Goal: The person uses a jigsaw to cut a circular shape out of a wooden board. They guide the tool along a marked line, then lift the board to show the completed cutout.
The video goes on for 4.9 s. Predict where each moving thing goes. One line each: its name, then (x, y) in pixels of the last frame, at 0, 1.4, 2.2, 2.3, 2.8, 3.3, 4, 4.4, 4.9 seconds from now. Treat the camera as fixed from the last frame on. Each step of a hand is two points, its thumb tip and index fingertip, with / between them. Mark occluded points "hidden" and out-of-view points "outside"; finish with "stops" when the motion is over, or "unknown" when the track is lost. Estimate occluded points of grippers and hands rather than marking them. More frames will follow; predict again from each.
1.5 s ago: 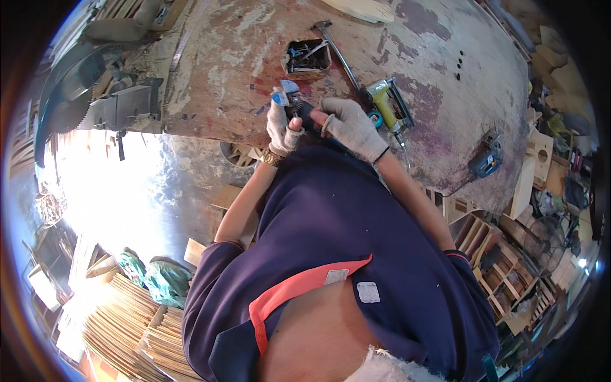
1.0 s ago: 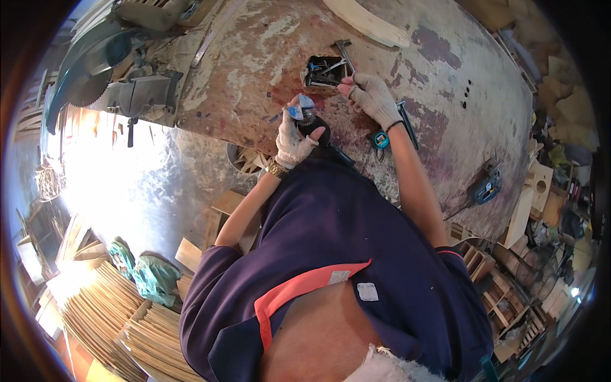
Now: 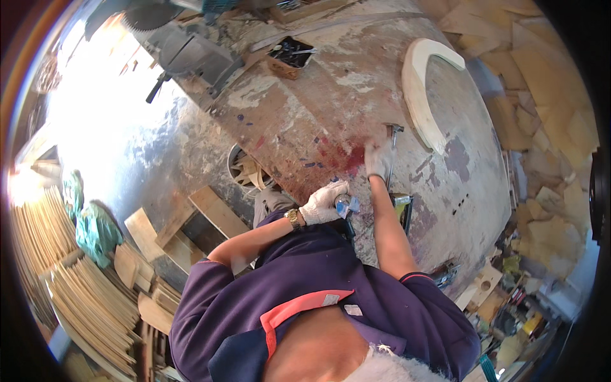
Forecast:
dark electric drill with blue bit: (344, 216) (376, 315) (389, 341) (391, 344) (400, 344) (368, 366) outside (314, 379) (304, 371)
left hand: (345, 211)/(350, 198) (387, 322)/(394, 316) (409, 325)/(402, 331) (410, 329)/(404, 334) (404, 336)/(406, 336) (353, 365)/(359, 362) outside (295, 369)/(300, 368) (287, 361)/(291, 361)
right hand: (370, 141)/(383, 141) (361, 319)/(353, 310) (371, 354)/(378, 347) (375, 356)/(381, 348) (390, 355)/(394, 346) (377, 371)/(373, 364) outside/(328, 380) outside (317, 381)/(305, 375)

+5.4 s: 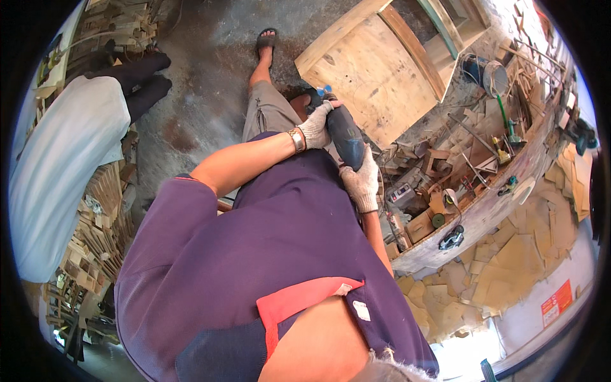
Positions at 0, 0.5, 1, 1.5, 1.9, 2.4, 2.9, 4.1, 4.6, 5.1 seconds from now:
dark electric drill with blue bit: (345, 135) (338, 118) (339, 117) (338, 114) stops
left hand: (339, 100)/(347, 112) (331, 88)/(336, 98) (332, 88)/(337, 98) (330, 85)/(336, 95) (334, 87)/(337, 97) (330, 88)/(335, 98) stops
right hand: (346, 165)/(358, 143) (335, 140)/(346, 124) (336, 143)/(346, 126) (335, 135)/(347, 122) (332, 131)/(345, 119) (330, 131)/(348, 117) (329, 129)/(347, 115) (330, 132)/(346, 118) (324, 125)/(346, 114) (323, 124)/(346, 114)

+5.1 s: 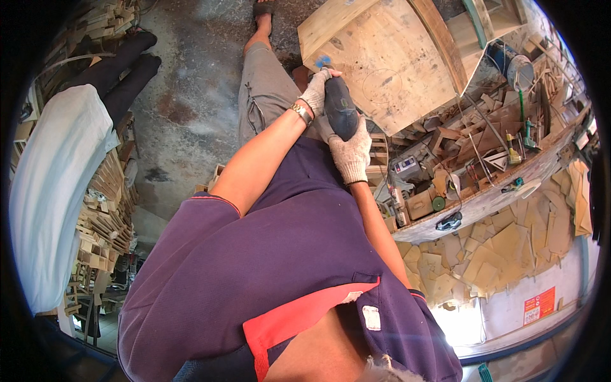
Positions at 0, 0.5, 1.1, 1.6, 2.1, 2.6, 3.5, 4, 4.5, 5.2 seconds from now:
dark electric drill with blue bit: (340, 106) (340, 106) (339, 106) (339, 107) (340, 108) (348, 106) stops
left hand: (335, 72)/(343, 83) (334, 71)/(343, 84) (334, 72)/(342, 81) (334, 72)/(344, 84) (336, 73)/(345, 84) (341, 72)/(346, 79) (349, 71)/(351, 78) (347, 71)/(350, 75) stops
right hand: (327, 126)/(353, 112) (330, 130)/(353, 111) (330, 130)/(355, 112) (330, 132)/(354, 113) (333, 134)/(355, 114) (341, 133)/(360, 116) (349, 131)/(364, 115) (346, 130)/(361, 113) stops

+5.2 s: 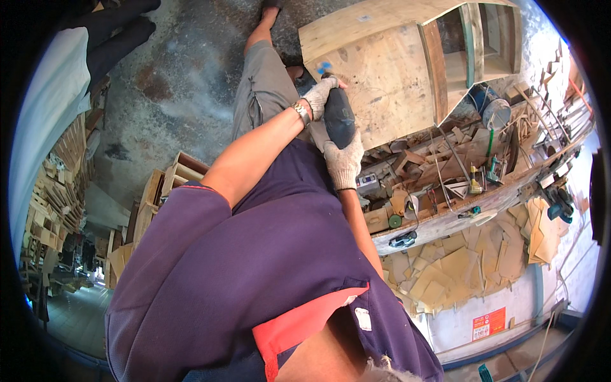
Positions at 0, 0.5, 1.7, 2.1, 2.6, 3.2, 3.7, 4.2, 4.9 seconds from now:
right hand: (329, 140)/(345, 126) (320, 132)/(348, 123) (319, 133)/(345, 125) (324, 140)/(346, 122) (325, 137)/(347, 117) (327, 139)/(349, 117) (328, 137)/(350, 117) (335, 141)/(356, 115) (340, 141)/(356, 114)

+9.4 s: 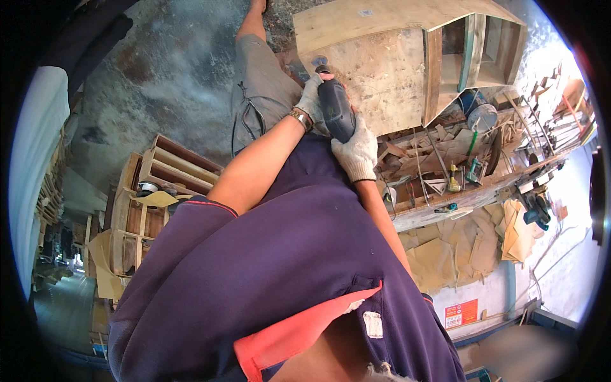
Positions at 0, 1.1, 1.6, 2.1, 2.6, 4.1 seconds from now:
dark electric drill with blue bit: (336, 108) (335, 108) (336, 107) (333, 90) (327, 103) (329, 221)
left hand: (328, 75)/(342, 87) (326, 74)/(343, 86) (327, 74)/(343, 86) (327, 60)/(337, 68) (323, 69)/(331, 83) (315, 169)/(320, 147)
right hand: (336, 139)/(355, 108) (339, 139)/(354, 108) (336, 138)/(355, 105) (324, 107)/(347, 90) (323, 128)/(345, 107) (328, 230)/(327, 210)

